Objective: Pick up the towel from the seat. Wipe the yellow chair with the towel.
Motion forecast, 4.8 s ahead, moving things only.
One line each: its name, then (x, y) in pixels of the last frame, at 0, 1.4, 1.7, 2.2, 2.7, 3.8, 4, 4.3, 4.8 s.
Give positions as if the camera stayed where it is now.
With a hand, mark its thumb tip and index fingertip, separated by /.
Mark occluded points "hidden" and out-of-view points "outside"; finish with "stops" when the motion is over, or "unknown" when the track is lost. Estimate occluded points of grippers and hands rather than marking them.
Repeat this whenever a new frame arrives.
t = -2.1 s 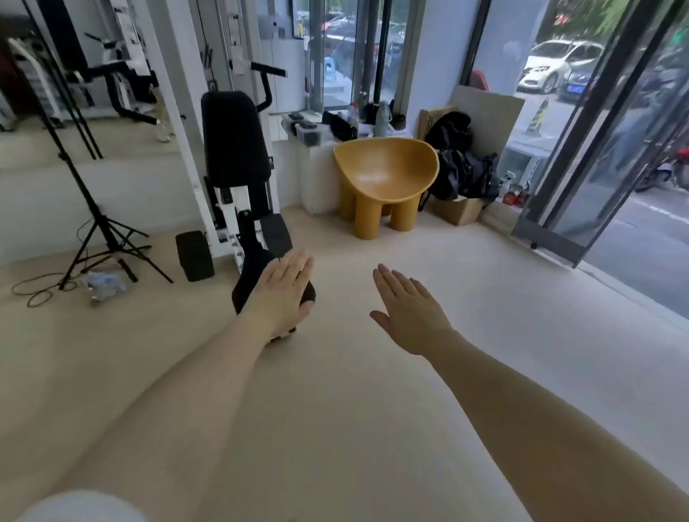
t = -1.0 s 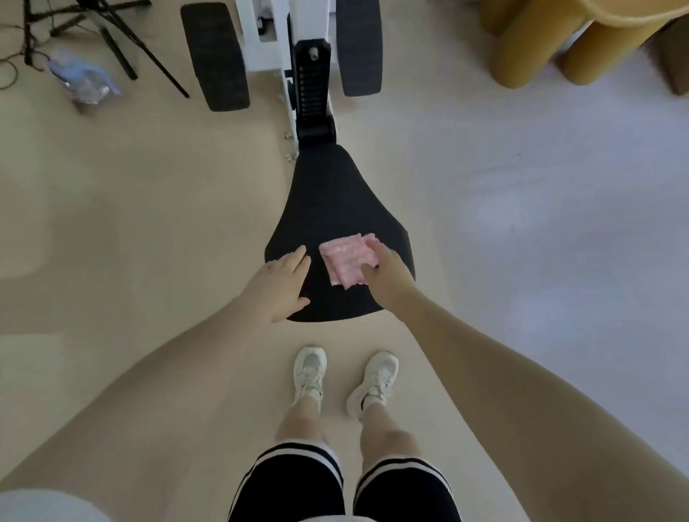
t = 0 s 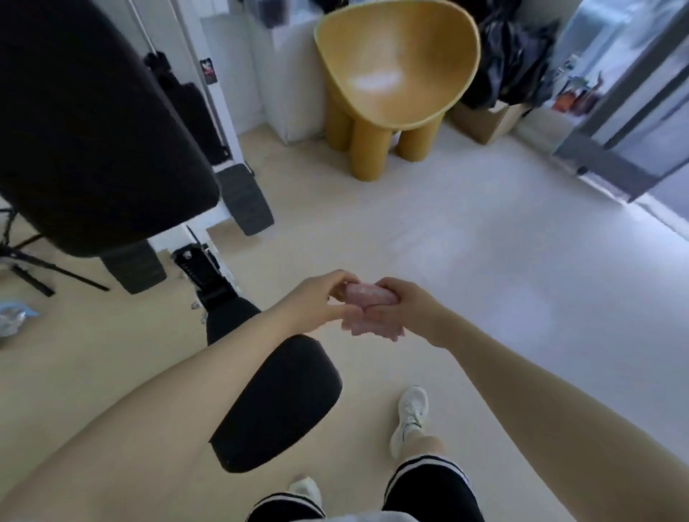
small pink towel: (371, 310) (470, 1) outside (371, 57) (332, 71) (341, 92) (328, 85) (337, 94) (332, 84)
left hand: (367, 304)/(366, 281) (400, 53)/(396, 59) (390, 59)/(384, 67) (347, 76)/(328, 71) (342, 78)/(327, 77) (340, 89)/(330, 84) stops
right hand: (371, 308)/(376, 300) (461, 18)/(466, 8) (417, 2)/(421, 3) (367, 65)/(366, 68) (331, 74)/(328, 79) (351, 90)/(339, 90) (338, 87)/(328, 85) (344, 94)/(336, 91) (336, 88)/(329, 83)

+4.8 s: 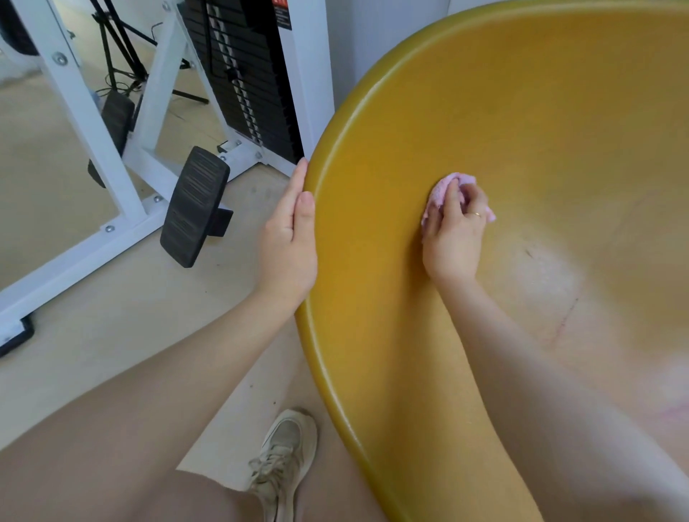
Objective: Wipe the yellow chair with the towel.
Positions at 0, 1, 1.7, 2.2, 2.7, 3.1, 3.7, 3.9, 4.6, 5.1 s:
small pink towel: (456, 198) (355, 262) (395, 252) (367, 277) (470, 213) (405, 281) (391, 328) (472, 284) (503, 275) (460, 299)
left hand: (305, 189)/(300, 155) (309, 226)/(292, 180) (317, 223)/(295, 174) (315, 225)/(292, 176) (316, 226)/(295, 175) (327, 245)/(337, 192) (369, 350)/(397, 251) (366, 356)/(396, 251) (399, 333)/(434, 250) (402, 335)/(441, 250)
right hand: (434, 210)/(443, 188) (361, 274)/(349, 241) (398, 282)/(377, 245) (353, 302)/(358, 261) (456, 238)/(459, 199) (387, 297)/(394, 263) (379, 337)/(384, 300) (457, 297)/(456, 271) (496, 292)/(498, 256) (459, 317)/(451, 287)

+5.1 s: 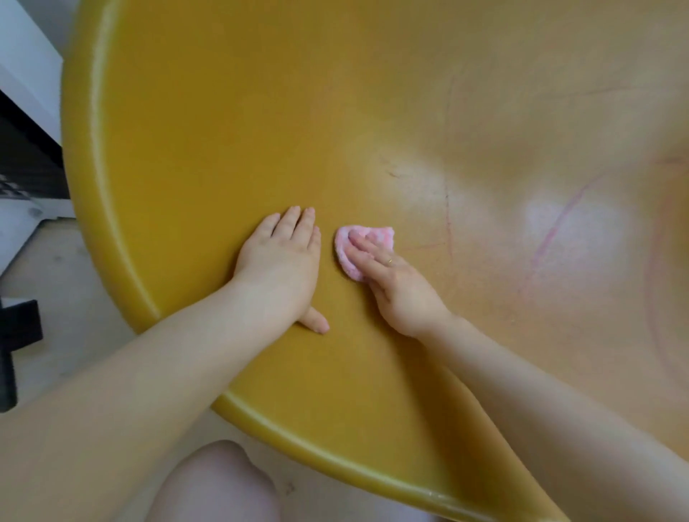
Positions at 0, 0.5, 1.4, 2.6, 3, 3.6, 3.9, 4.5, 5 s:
small pink towel: (363, 250) (368, 293) (429, 203) (429, 254) (423, 258) (427, 243) (393, 297) (373, 389) (430, 398)
left hand: (331, 319)/(320, 211) (340, 322)/(337, 230) (348, 322)/(346, 236) (352, 344)/(353, 248) (351, 347)/(356, 250) (348, 345)/(356, 253) (343, 363)/(351, 263) (337, 412)/(353, 299) (411, 443)/(401, 322)
right hand: (371, 267)/(348, 243) (386, 316)/(347, 286) (426, 225)/(411, 192) (452, 274)/(413, 245) (433, 288)/(404, 253) (437, 272)/(407, 229) (421, 317)/(386, 280) (393, 419)/(357, 385) (432, 431)/(401, 401)

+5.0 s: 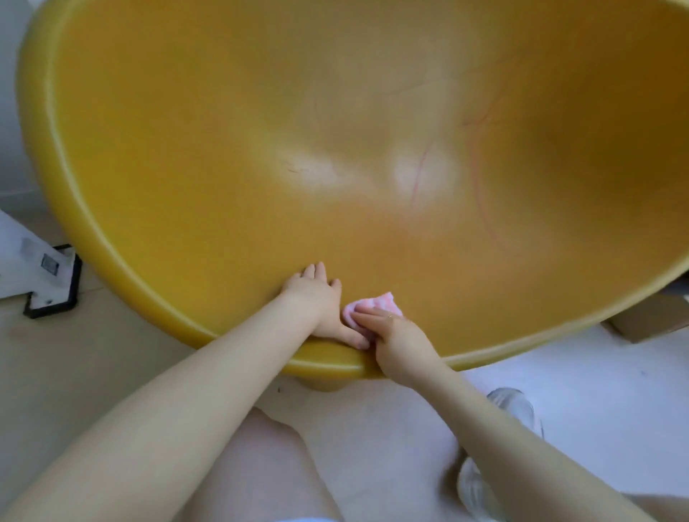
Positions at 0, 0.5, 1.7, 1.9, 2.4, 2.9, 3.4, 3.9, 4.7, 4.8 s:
small pink towel: (372, 313) (453, 250) (436, 193) (400, 229) (383, 198) (328, 162) (296, 155) (308, 181) (345, 153) (351, 178)
left hand: (369, 343)/(336, 274) (381, 320)/(352, 256) (383, 293)/(351, 240) (380, 286)/(352, 238) (322, 244)/(280, 182) (325, 243)/(267, 181) (326, 242)/(268, 176) (328, 242)/(270, 176) (340, 238)/(298, 173) (340, 239)/(298, 174)
right hand: (380, 333)/(354, 325) (449, 269)/(427, 243) (445, 212)/(413, 196) (409, 248)/(373, 239) (378, 211)/(360, 192) (317, 177)/(307, 164) (296, 170)/(279, 154) (314, 192)/(287, 171) (341, 174)/(325, 158) (340, 192)/(328, 183)

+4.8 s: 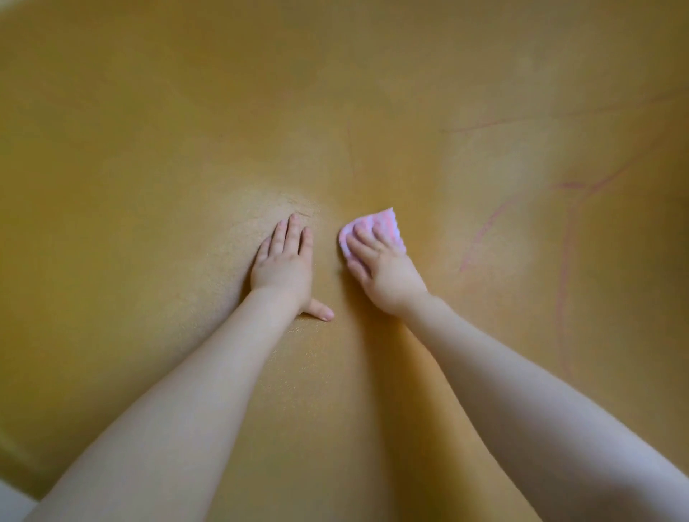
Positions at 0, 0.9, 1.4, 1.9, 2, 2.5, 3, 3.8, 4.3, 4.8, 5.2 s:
small pink towel: (371, 236) (456, 281) (459, 317) (476, 266) (454, 286) (502, 229) (538, 202) (469, 315) (537, 311) (510, 373) (463, 435)
left hand: (334, 313)/(304, 219) (423, 353)/(391, 258) (424, 354)/(392, 259) (422, 353)/(394, 258) (423, 353)/(394, 257) (424, 353)/(395, 255) (424, 352)/(395, 254) (424, 353)/(389, 265) (429, 466)/(407, 351) outside/(409, 390) outside/(406, 383)
right hand: (348, 254)/(345, 235) (469, 292)/(435, 262) (445, 348)/(434, 330) (464, 291)/(443, 259) (438, 309)/(423, 282) (477, 258)/(468, 214) (523, 239)/(516, 187) (476, 344)/(437, 323) (525, 357)/(488, 323) (530, 410)/(476, 370) (471, 478)/(423, 438)

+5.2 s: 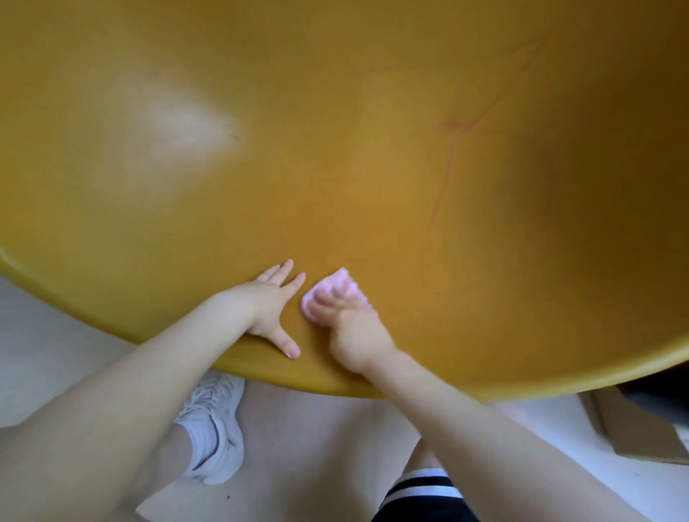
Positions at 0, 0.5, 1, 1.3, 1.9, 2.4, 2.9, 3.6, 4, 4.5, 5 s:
small pink towel: (333, 295) (362, 297) (349, 321) (325, 338) (439, 329) (475, 317) (403, 302) (461, 254) (357, 239) (384, 220) (408, 203)
left hand: (298, 352)/(304, 268) (294, 357)/(279, 282) (252, 369)/(245, 303) (253, 372)/(255, 303) (308, 349)/(320, 283) (328, 332)/(349, 249) (330, 334)/(351, 248) (346, 256)/(355, 196) (341, 259)/(332, 183) (327, 256)/(334, 183) (330, 254)/(317, 175)
right hand: (331, 320)/(306, 298) (348, 325)/(324, 293) (348, 352)/(328, 321) (305, 371)/(300, 351) (405, 351)/(405, 330) (459, 336)/(456, 312) (414, 345)/(399, 287) (447, 306)/(440, 244) (342, 260)/(343, 232) (372, 239)/(361, 211) (392, 219)/(387, 193)

